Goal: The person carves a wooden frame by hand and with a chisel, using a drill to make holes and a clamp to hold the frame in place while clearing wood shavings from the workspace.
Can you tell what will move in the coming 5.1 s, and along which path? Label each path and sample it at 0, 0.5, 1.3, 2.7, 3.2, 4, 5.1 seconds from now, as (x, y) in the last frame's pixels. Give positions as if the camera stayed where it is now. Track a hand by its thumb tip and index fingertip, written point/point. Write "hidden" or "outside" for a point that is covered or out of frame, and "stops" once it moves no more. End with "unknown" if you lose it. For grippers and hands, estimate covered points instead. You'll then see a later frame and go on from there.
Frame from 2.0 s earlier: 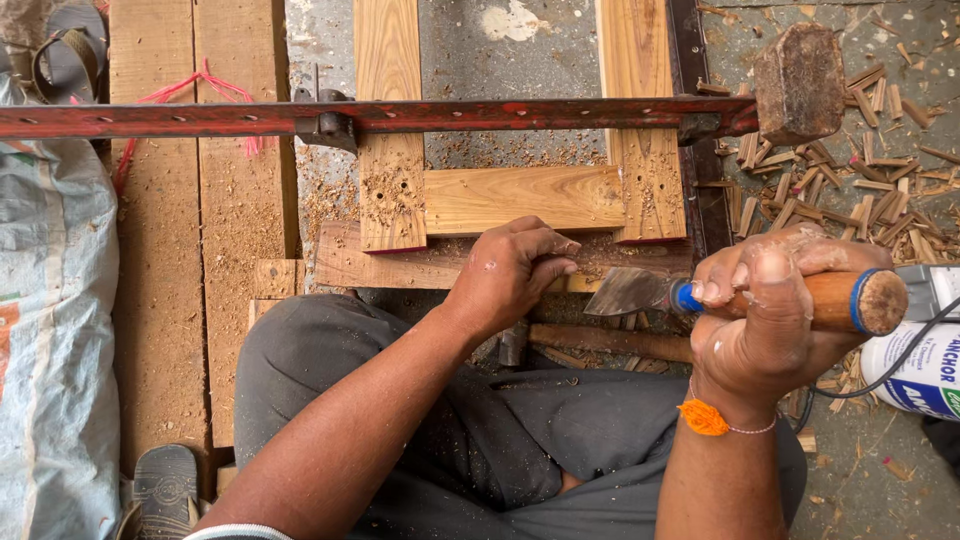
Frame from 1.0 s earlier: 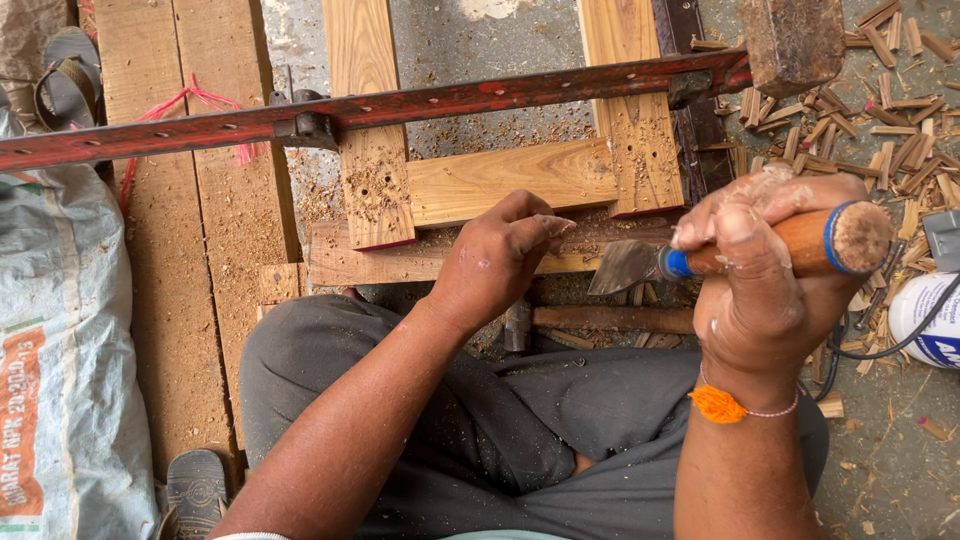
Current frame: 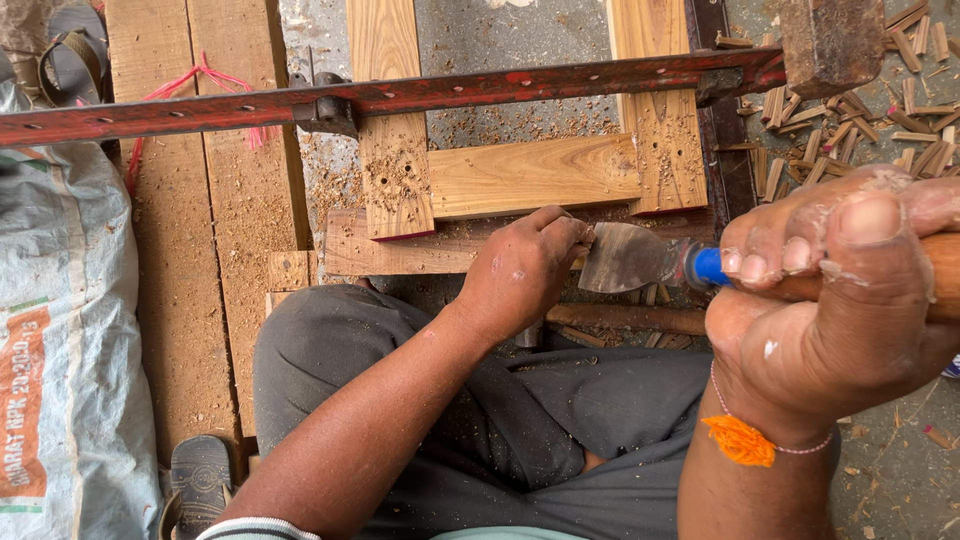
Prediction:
wide chisel with wooden handle and blue collar: (710, 266) (707, 278) (645, 289) (678, 283) (693, 278) (683, 277) (653, 279)
right hand: (866, 220)/(866, 238) (789, 228)/(823, 245) (742, 213)/(783, 237) (778, 225)/(821, 242) (801, 206)/(848, 229) (792, 203)/(839, 222) (747, 208)/(791, 219)

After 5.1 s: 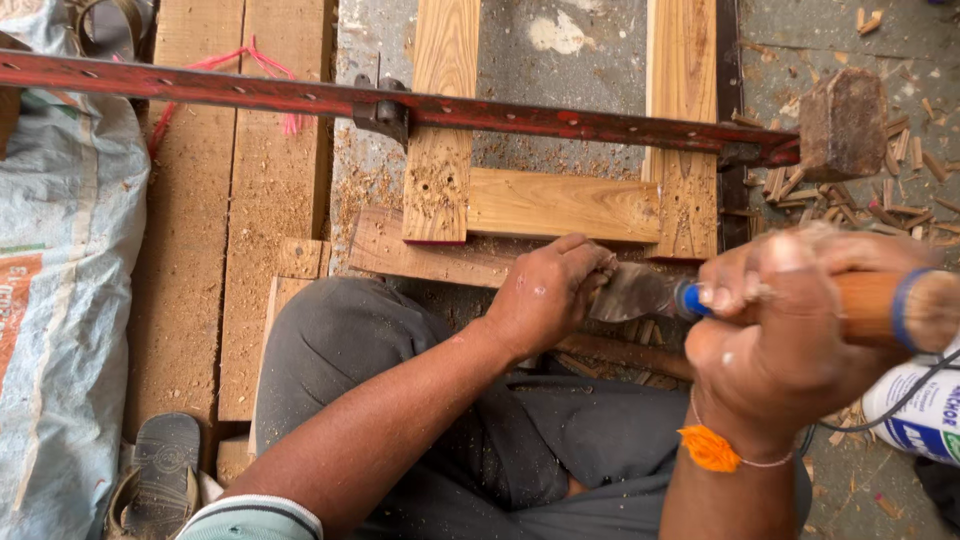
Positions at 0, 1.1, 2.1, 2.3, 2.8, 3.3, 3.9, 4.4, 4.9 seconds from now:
wide chisel with wooden handle and blue collar: (694, 299) (682, 299) (759, 372) (748, 370) (824, 401) (812, 387) (803, 380) stops
small wooden peg: (605, 274) (608, 274) (571, 257) (557, 248) hidden hidden (547, 235) stops
left hand: (598, 273)/(605, 260) (601, 275)/(607, 261) (570, 231)/(589, 217) (572, 223)/(587, 214) (620, 354)/(628, 347) (635, 290)/(659, 271) (597, 352)/(586, 335) (618, 346)/(605, 338) (640, 336)/(643, 315)
right hand: (784, 245)/(820, 258) (756, 247)/(787, 267) (905, 355)/(831, 344) (874, 355)/(830, 349) (924, 417)/(885, 408) (900, 398)/(871, 378) (907, 389)/(864, 372) stops

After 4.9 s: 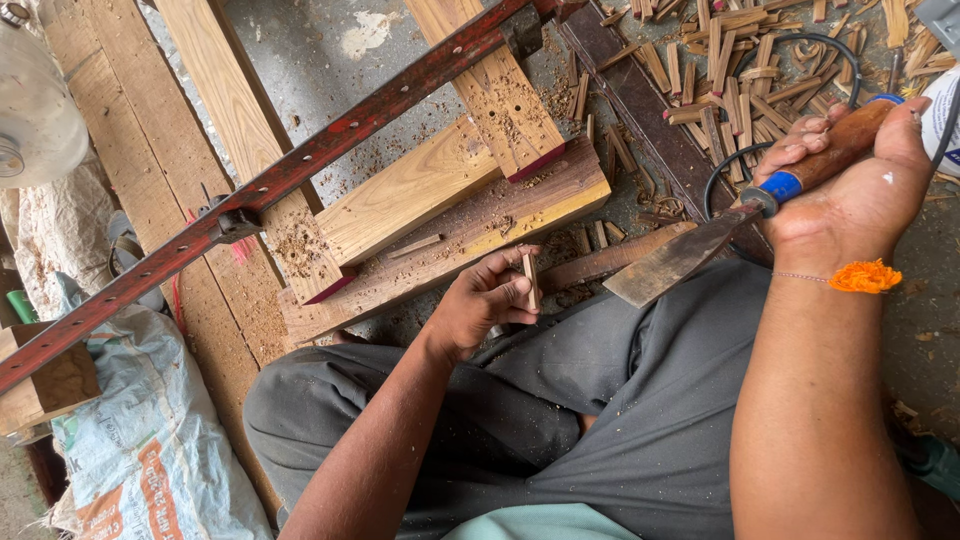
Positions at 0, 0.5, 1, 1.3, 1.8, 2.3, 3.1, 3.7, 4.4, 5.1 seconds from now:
wide chisel with wooden handle and blue collar: (780, 187) (775, 186) (769, 185) (793, 178) (812, 176) (815, 176) (804, 182) stops
hammer with wooden handle: (585, 268) (585, 268) (571, 297) (559, 296) (561, 308) stops
small wooden stick: hidden hidden hidden hidden hidden (575, 264) (574, 263) (544, 252) hidden hidden
left hand: (527, 280)/(537, 251) (520, 298)/(517, 269) (506, 312)/(519, 282) (493, 304)/(494, 295) (611, 245)/(605, 234) (570, 272)/(560, 275) (566, 276)/(567, 265) (537, 266)/(524, 266) (653, 92)/(652, 58) (680, 67)/(683, 68)
right hand: (925, 109)/(845, 125) (924, 103)/(841, 121) (916, 99)/(836, 121) (955, 106)/(868, 124) (958, 126)/(897, 129) outside/(878, 121) (943, 101)/(858, 118) (945, 96)/(856, 115) outside/(875, 105) (947, 86)/(865, 93)

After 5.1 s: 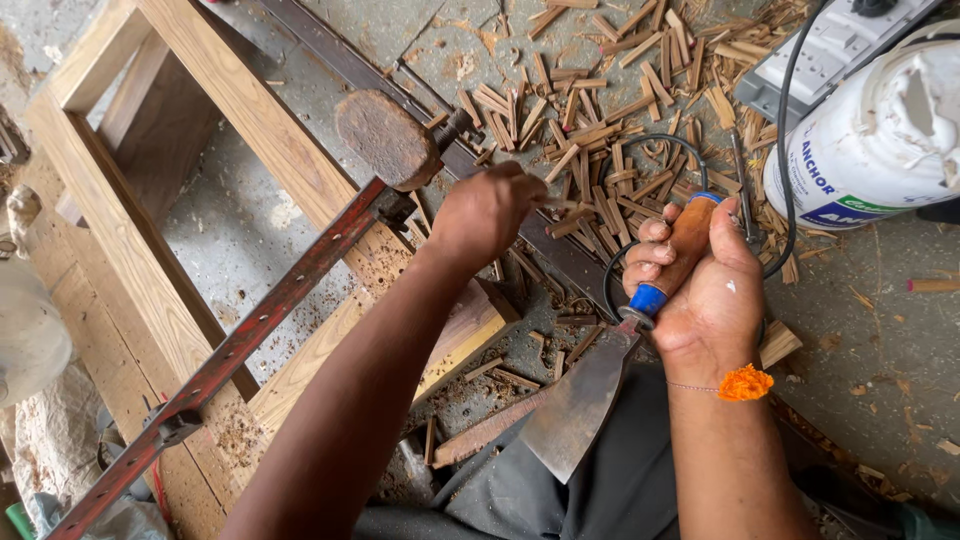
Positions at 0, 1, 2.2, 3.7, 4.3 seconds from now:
wide chisel with wooden handle and blue collar: (648, 300) (591, 341) (498, 398) (160, 539) outside
small wooden peg: (555, 202) hidden (292, 434) (304, 447) (303, 446)
left hand: (525, 201)/(532, 197) (311, 453)/(300, 444) (298, 448)/(295, 434) (305, 455)/(302, 443) (304, 456)/(301, 447)
right hand: (741, 197)/(675, 211) (658, 266)/(626, 276) (536, 335)/(523, 330) (89, 509)/(120, 484) (84, 519)/(110, 501)

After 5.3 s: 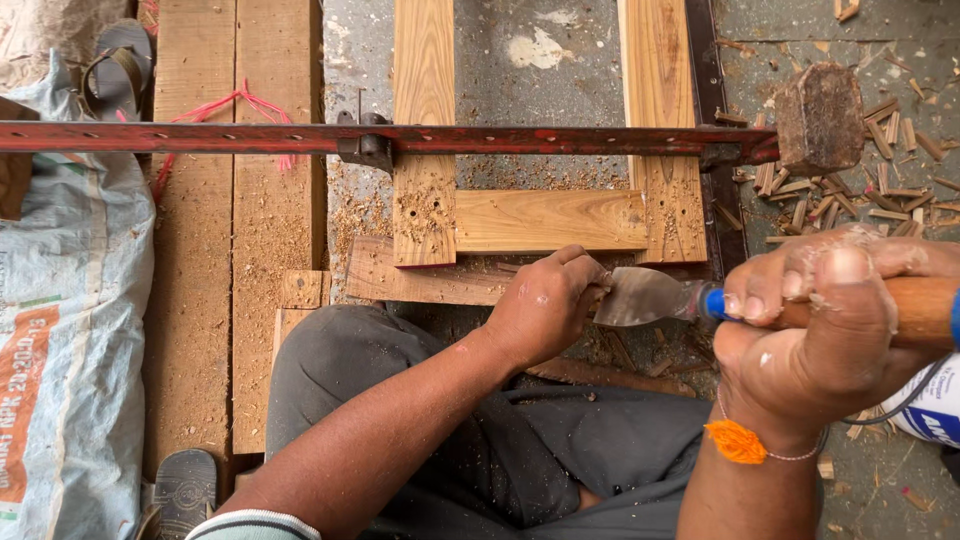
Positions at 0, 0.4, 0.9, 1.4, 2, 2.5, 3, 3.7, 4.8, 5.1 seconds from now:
wide chisel with wooden handle and blue collar: (717, 305) (699, 309) (670, 285) (690, 307) (661, 328) (696, 335) (680, 316) (681, 312) (734, 310) (697, 309)
right hand: (836, 263)/(866, 268) (797, 269)/(840, 274) (778, 280)/(809, 280) (797, 267)/(831, 271) (742, 276)/(761, 291) (761, 304)/(785, 314) (750, 285)/(776, 291) (745, 277)/(769, 284) (830, 274)/(875, 285) (775, 280)/(798, 288)

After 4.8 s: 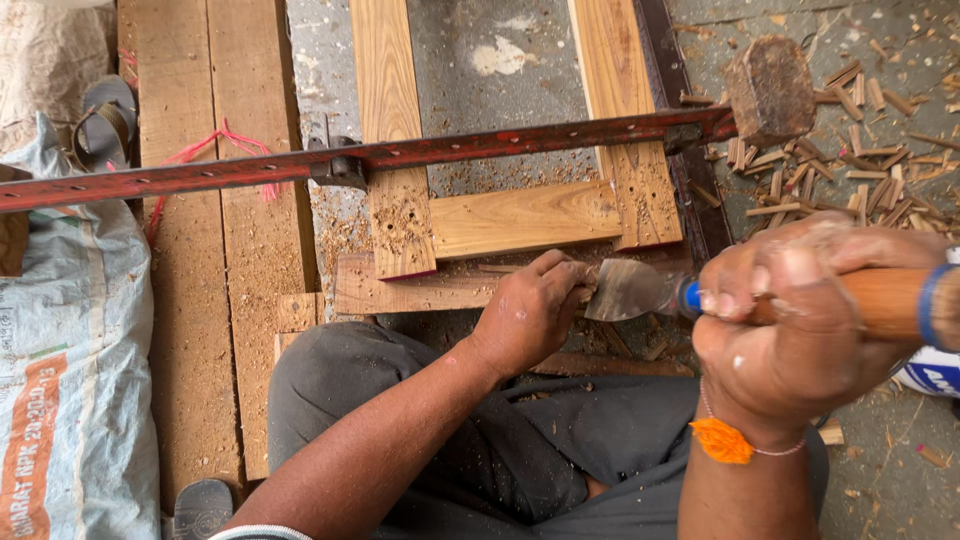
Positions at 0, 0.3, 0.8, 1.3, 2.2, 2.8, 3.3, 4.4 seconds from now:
wide chisel with wooden handle and blue collar: (693, 295) (657, 298) (692, 299) (661, 286) (665, 281) (670, 282) (677, 279) (637, 300)
small wooden peg: (586, 287) (582, 285) (568, 274) (576, 269) (579, 279) (579, 289) stops
left hand: (583, 292)/(584, 275) (581, 288)/(583, 274) (567, 278)/(563, 268) (577, 281)/(584, 254) (574, 285)/(580, 271) (581, 289)/(584, 279) (574, 292)/(581, 280) (580, 291)/(589, 274)
right hand: (780, 253)/(823, 260) (728, 264)/(751, 269) (768, 260)/(807, 264) (742, 250)/(779, 254) (748, 246)/(787, 248) (762, 239)/(793, 241) (754, 246)/(780, 251) (708, 253)/(728, 263)

